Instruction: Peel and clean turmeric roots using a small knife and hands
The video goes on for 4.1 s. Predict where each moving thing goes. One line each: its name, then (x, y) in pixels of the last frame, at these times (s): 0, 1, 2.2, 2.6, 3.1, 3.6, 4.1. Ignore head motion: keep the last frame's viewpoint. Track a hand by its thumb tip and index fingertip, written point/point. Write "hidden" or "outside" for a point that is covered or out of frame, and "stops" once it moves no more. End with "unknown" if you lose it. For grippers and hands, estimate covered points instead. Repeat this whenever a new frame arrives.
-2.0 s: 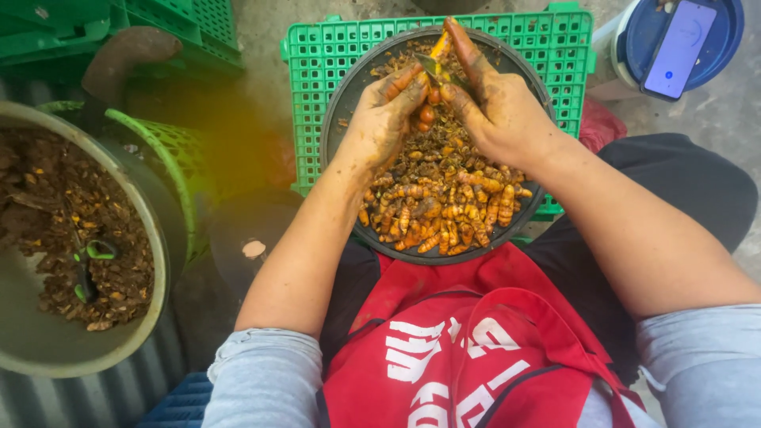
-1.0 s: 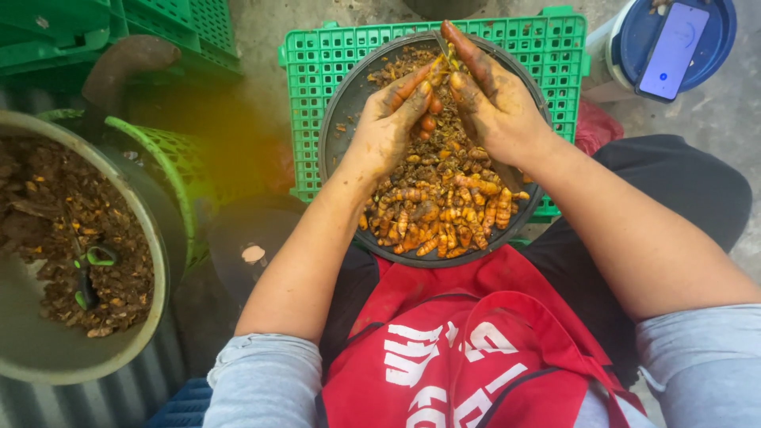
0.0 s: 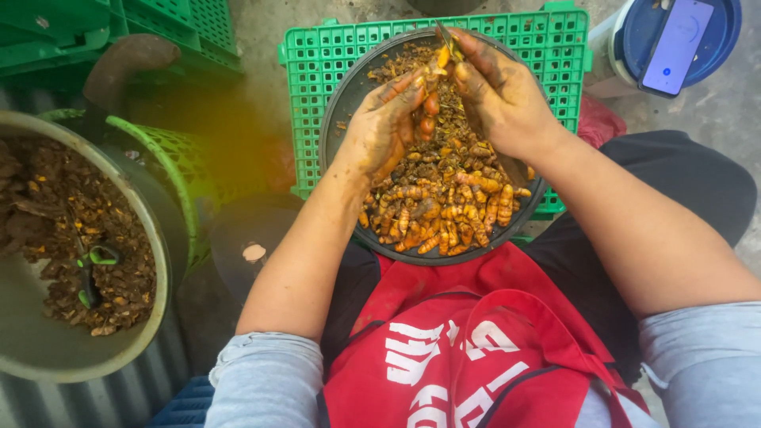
small knife with wooden handle: (457, 56) (454, 68) (437, 94) (441, 102) (428, 94) stops
long turmeric root: (439, 64) (433, 66) (427, 91) stops
left hand: (420, 92)/(430, 76) (418, 90)/(426, 67) (419, 83)/(427, 70) (421, 98)/(429, 69) (420, 99)/(433, 92) (421, 92)/(422, 88) (420, 96)/(423, 99)
right hand: (456, 74)/(441, 34) (452, 78)/(444, 30) (443, 107)/(442, 42) (443, 111)/(438, 49) (440, 108)/(436, 46) (444, 104)/(430, 46) (445, 102)/(433, 50)

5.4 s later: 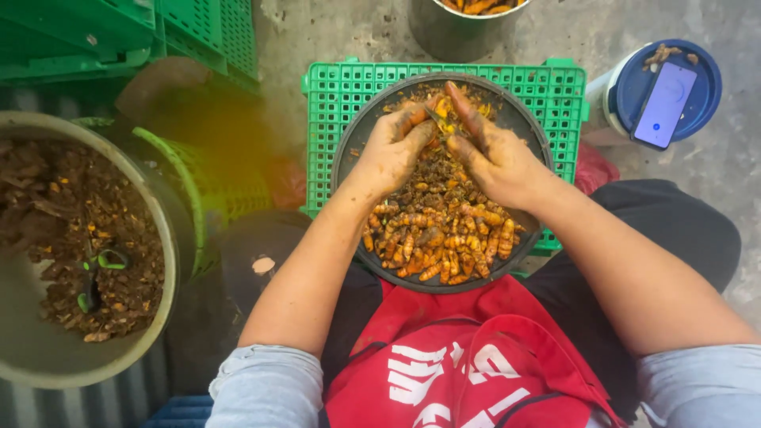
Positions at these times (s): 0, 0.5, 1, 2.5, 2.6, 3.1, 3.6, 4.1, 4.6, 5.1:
small knife with wooden handle: (445, 126) (453, 129) (459, 97) (455, 129) (454, 128) (456, 124) (455, 126) (457, 126) (464, 116) (476, 161)
left hand: (436, 122)/(448, 103) (433, 125)/(446, 121) (430, 119)/(443, 92) (435, 131)/(442, 115) (434, 127)/(444, 106) (433, 126)/(440, 108) (439, 122)/(443, 101) (441, 125)/(439, 105) (437, 118)/(441, 100) (439, 118)/(442, 108)
right hand: (454, 140)/(452, 88) (460, 130)/(448, 88) (467, 117)/(458, 72) (462, 142)/(449, 91) (464, 143)/(453, 91) (464, 140)/(454, 85) (463, 143)/(467, 81) (461, 137)/(460, 87) (468, 129)/(460, 85) (469, 136)/(467, 86)

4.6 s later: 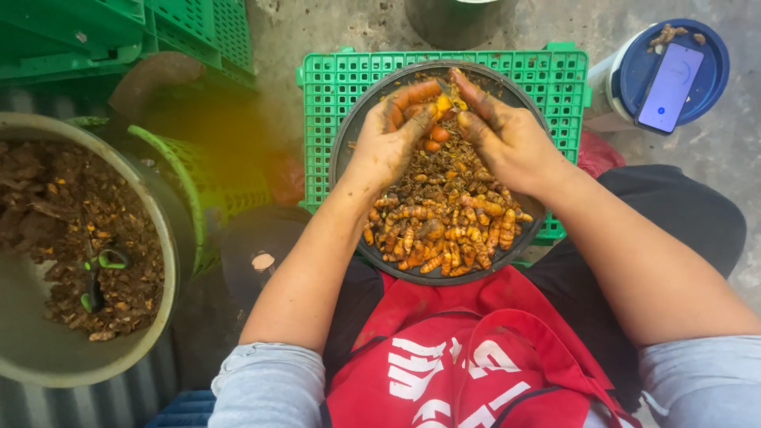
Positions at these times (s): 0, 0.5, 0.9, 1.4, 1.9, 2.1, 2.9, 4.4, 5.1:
small knife with wooden handle: (459, 105) (472, 151) (454, 104) (470, 155) (465, 99) (507, 160) (465, 103) (458, 112) (464, 108)
left hand: (432, 108)/(436, 89) (434, 108)/(437, 97) (442, 114)/(439, 102) (440, 113)/(434, 101) (440, 114)/(440, 100) (435, 104)/(444, 92) (443, 118)/(448, 98) (439, 121)/(440, 105) (446, 123)/(444, 97)
right hand: (463, 119)/(455, 73) (464, 125)/(462, 74) (460, 121)/(458, 69) (456, 124)/(451, 80) (468, 114)/(462, 60) (476, 120)/(476, 69) (468, 112)/(461, 68) (459, 124)/(471, 58) (460, 113)/(470, 51)

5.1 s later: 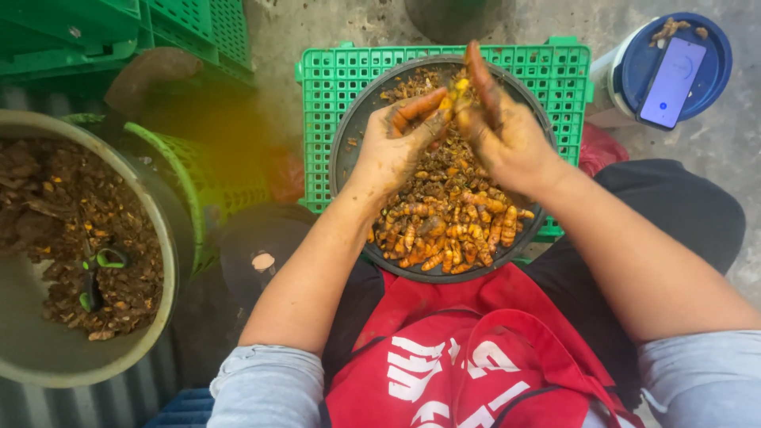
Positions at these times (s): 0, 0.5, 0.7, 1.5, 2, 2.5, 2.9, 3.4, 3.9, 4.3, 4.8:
small knife with wooden handle: (466, 105) (459, 100) (454, 108) (468, 145) (469, 113) (478, 145) (480, 146) (489, 151) (498, 163) (449, 119) (452, 115)
long turmeric root: (453, 96) (448, 100) (450, 96) (453, 94) (449, 92) (454, 100) (452, 99) (433, 93) (428, 97) (444, 93) (444, 91)
left hand: (447, 120)/(446, 93) (442, 117)/(437, 93) (445, 117)/(443, 96) (443, 112)/(441, 91) (445, 113)/(443, 91) (453, 118)/(450, 93) (450, 116)/(449, 93) (436, 104)/(428, 86) (425, 91)/(435, 77) (442, 112)/(442, 84) (441, 110)/(442, 87)
right hand: (461, 109)/(472, 47) (459, 113)/(458, 62) (455, 116)/(465, 55) (458, 116)/(461, 67) (459, 107)/(455, 73) (467, 99)/(453, 70) (468, 96)/(453, 68) (467, 104)/(451, 68) (459, 124)/(451, 73) (452, 128)/(460, 59) (457, 121)/(458, 55)

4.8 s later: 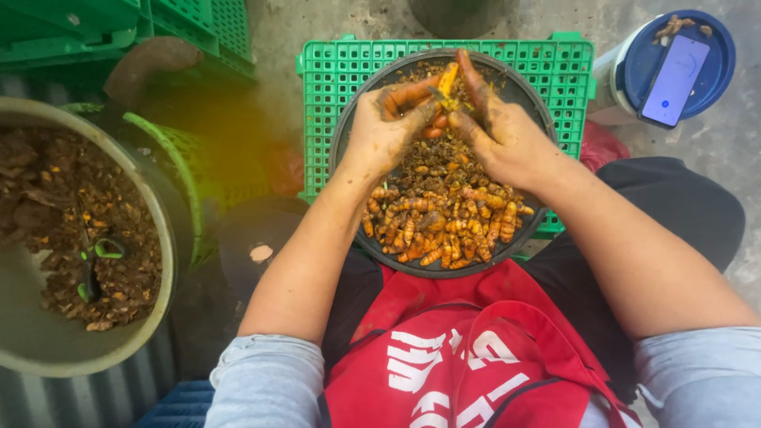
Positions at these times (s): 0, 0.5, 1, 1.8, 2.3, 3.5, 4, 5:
small knife with wooden handle: (454, 107) (455, 107) (452, 102) (463, 92) (482, 134) (474, 90) (502, 135) (482, 155)
left hand: (444, 102)/(445, 79) (444, 104)/(444, 84) (441, 109)/(433, 90) (442, 111)/(437, 86) (437, 105)/(440, 83) (429, 100)/(440, 83) (435, 111)/(442, 98) (422, 170)/(408, 149)
right hand: (459, 114)/(462, 46) (460, 115)/(466, 44) (461, 111)/(457, 49) (462, 99)/(451, 57) (466, 94)/(452, 58) (468, 97)/(460, 53) (465, 103)/(459, 62) (484, 167)/(477, 143)

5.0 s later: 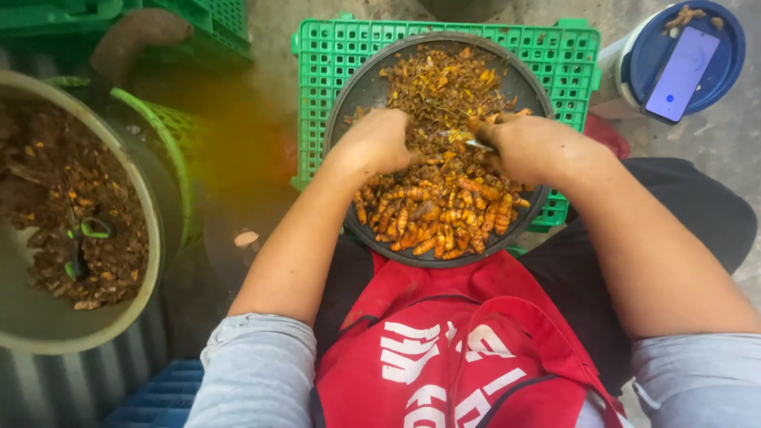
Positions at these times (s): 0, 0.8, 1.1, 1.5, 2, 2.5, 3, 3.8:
small knife with wooden handle: (480, 144) (482, 132) (470, 120) (469, 100) (462, 111) (468, 106) stops
short knobby turmeric root: hidden hidden (418, 122) (456, 109) (450, 99) (445, 102) stops
left hand: (418, 158)/(404, 136) (395, 145)/(394, 109) (421, 138)/(427, 117) (447, 109)/(457, 87) stops
right hand: (481, 156)/(475, 131) (478, 145)/(508, 138) (458, 144)/(494, 127) (447, 133)/(485, 101) (444, 127)/(482, 109) (441, 128)/(484, 107) stops

